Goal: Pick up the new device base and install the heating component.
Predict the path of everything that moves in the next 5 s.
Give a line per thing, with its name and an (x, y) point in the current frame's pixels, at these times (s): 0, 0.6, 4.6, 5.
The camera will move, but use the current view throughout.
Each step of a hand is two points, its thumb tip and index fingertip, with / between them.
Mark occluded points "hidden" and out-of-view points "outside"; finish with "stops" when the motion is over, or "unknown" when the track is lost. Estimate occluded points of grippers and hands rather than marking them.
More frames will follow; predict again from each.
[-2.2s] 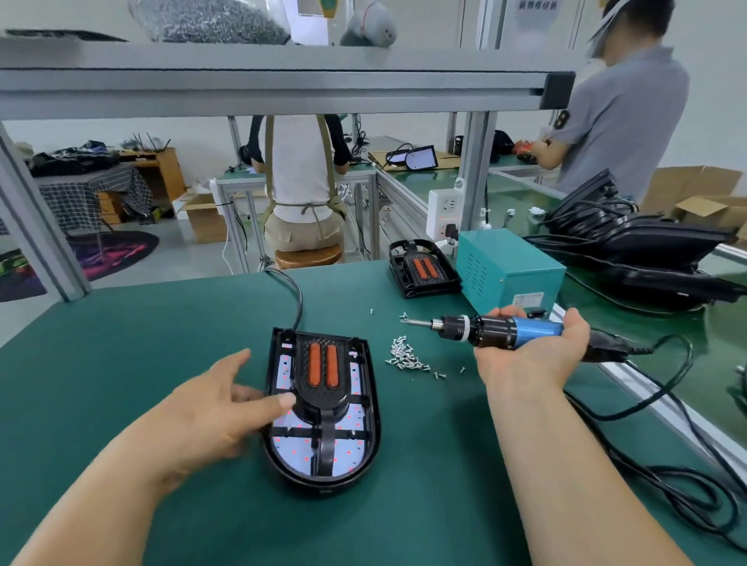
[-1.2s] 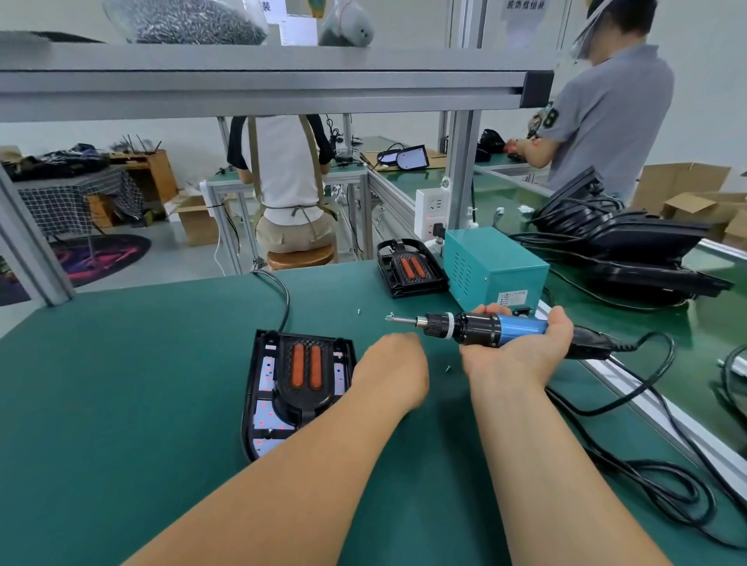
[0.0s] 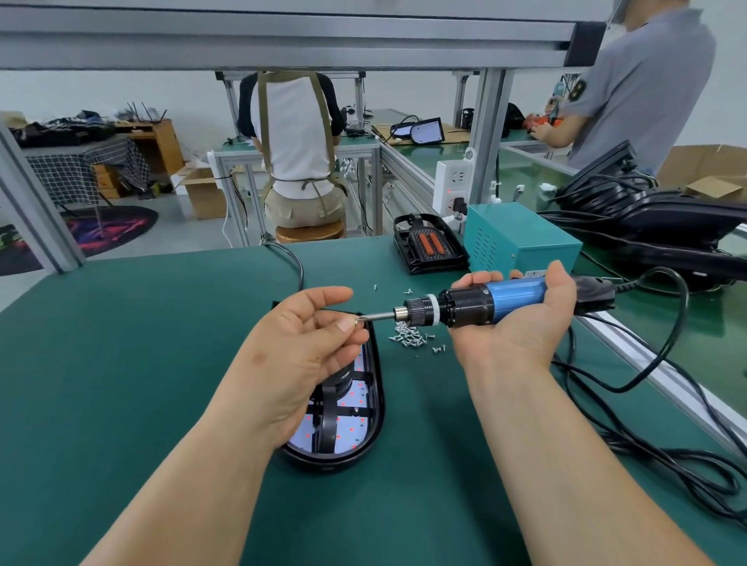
small silver screw: (360, 319) (357, 320) (306, 293) (305, 296)
left hand: (348, 318)/(352, 293) (347, 317)/(347, 296) (310, 291)/(307, 313) (303, 291)/(305, 306)

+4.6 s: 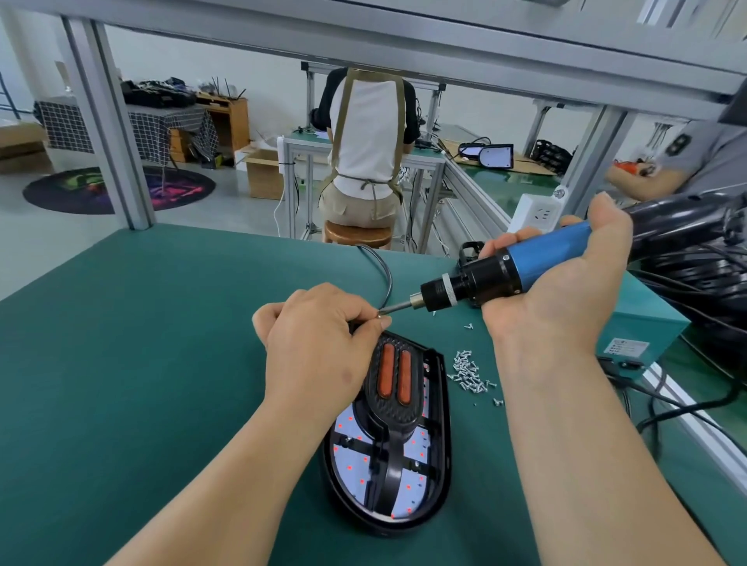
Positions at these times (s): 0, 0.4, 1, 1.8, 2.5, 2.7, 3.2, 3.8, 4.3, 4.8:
blue and black electric screwdriver: hidden hidden (540, 242) (519, 255) (510, 254) stops
small silver screw: (379, 313) (377, 315) (377, 324) (368, 331) (372, 331) (373, 331) (374, 334) stops
left hand: (382, 311)/(378, 336) (375, 310)/(375, 327) (377, 318)/(374, 332) (380, 380)/(384, 341) (386, 376)/(391, 332) (387, 376)/(391, 334) (386, 379)/(392, 339) stops

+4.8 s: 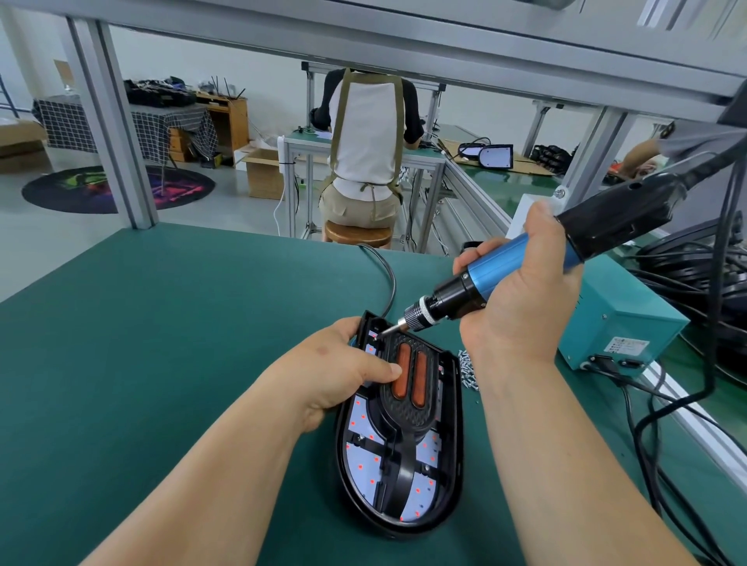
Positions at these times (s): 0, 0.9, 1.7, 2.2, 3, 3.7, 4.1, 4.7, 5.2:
right hand: (520, 211)/(521, 227) (515, 210)/(517, 230) (511, 217)/(512, 235) (511, 214)/(511, 232) (513, 216)/(516, 235) (514, 220)/(515, 238) (513, 221)/(514, 237) (514, 220)/(514, 240) (522, 214)/(521, 235)

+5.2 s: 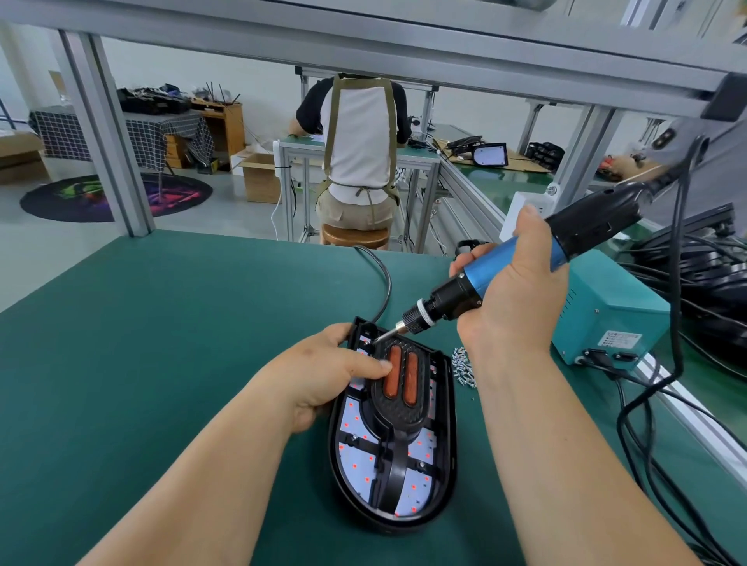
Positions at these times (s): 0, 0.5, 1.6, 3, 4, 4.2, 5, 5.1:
black device base with LED panel and orange strips: (393, 426) (383, 404) stops
blue and black electric screwdriver: (507, 261) (455, 268) (413, 286) (548, 247) (537, 325) (530, 336) (523, 349) (524, 349)
left hand: (384, 368)/(384, 347) (351, 315)/(358, 320) (341, 319)/(340, 338) (351, 316)/(358, 335) (361, 331)/(364, 350) (362, 333)/(367, 353) (363, 336)/(371, 354) (363, 336)/(373, 357)
right hand: (510, 213)/(510, 232) (454, 207)/(450, 238) (422, 214)/(426, 256) (556, 187)/(560, 207) (503, 271)/(513, 301) (492, 294)/(507, 316) (501, 330)/(510, 349) (507, 331)/(506, 348)

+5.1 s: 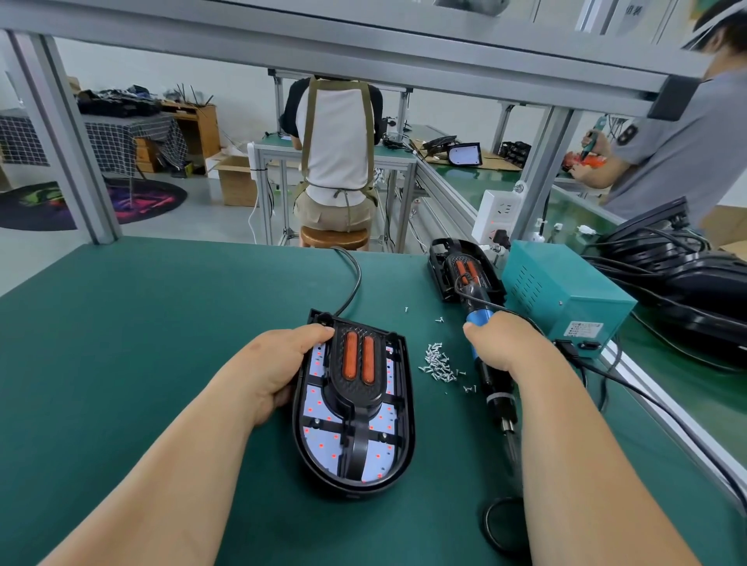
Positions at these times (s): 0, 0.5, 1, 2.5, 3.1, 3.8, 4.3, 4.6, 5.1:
black device base with LED panel and orange strips: (355, 403) (354, 404) (346, 389) (329, 330) (349, 387) (338, 343) (348, 311) (367, 300) (344, 305)
left hand: (336, 336)/(347, 356) (336, 338)/(348, 356) (326, 324)/(341, 341) (315, 321)/(338, 317) (329, 393)/(362, 357) (321, 323)/(323, 307) (271, 306)/(283, 284) (222, 308)/(213, 338) (296, 280)/(344, 293)
right hand: (478, 325)/(478, 342) (464, 311)/(486, 341) (389, 294)/(413, 333) (391, 251)/(361, 292) (393, 283)/(377, 271) (436, 246)/(370, 272) (360, 285)/(358, 275) (380, 275)/(378, 267) (361, 277)/(360, 277)

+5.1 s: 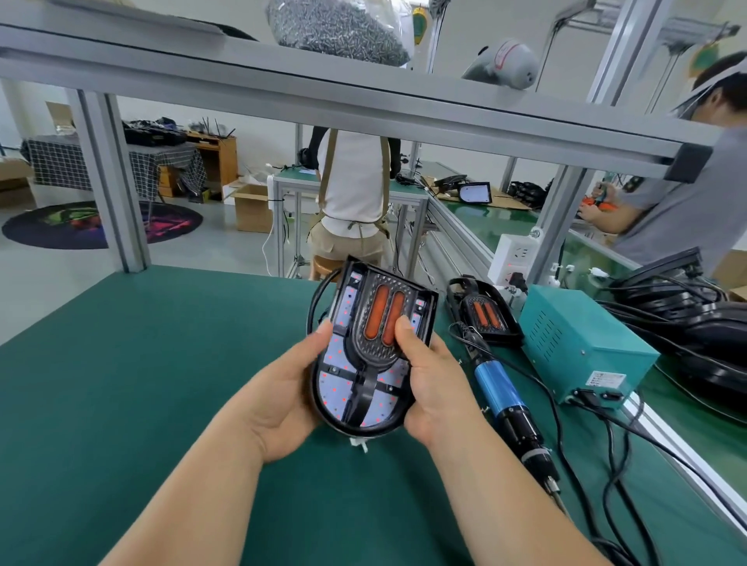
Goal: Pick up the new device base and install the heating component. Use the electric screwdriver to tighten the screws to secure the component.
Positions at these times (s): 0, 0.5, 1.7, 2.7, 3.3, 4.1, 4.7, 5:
black device base with LED panel and orange strips: (371, 348) (299, 330) (365, 363) (466, 381) outside hidden hidden hidden
left hand: (328, 323)/(372, 335) (284, 329)/(308, 321) (323, 355)/(346, 350) (426, 348)/(445, 333) outside unknown
right hand: (388, 320)/(387, 320) (360, 335)/(324, 365) (413, 345)/(382, 358) (535, 365)/(507, 384) outside unknown

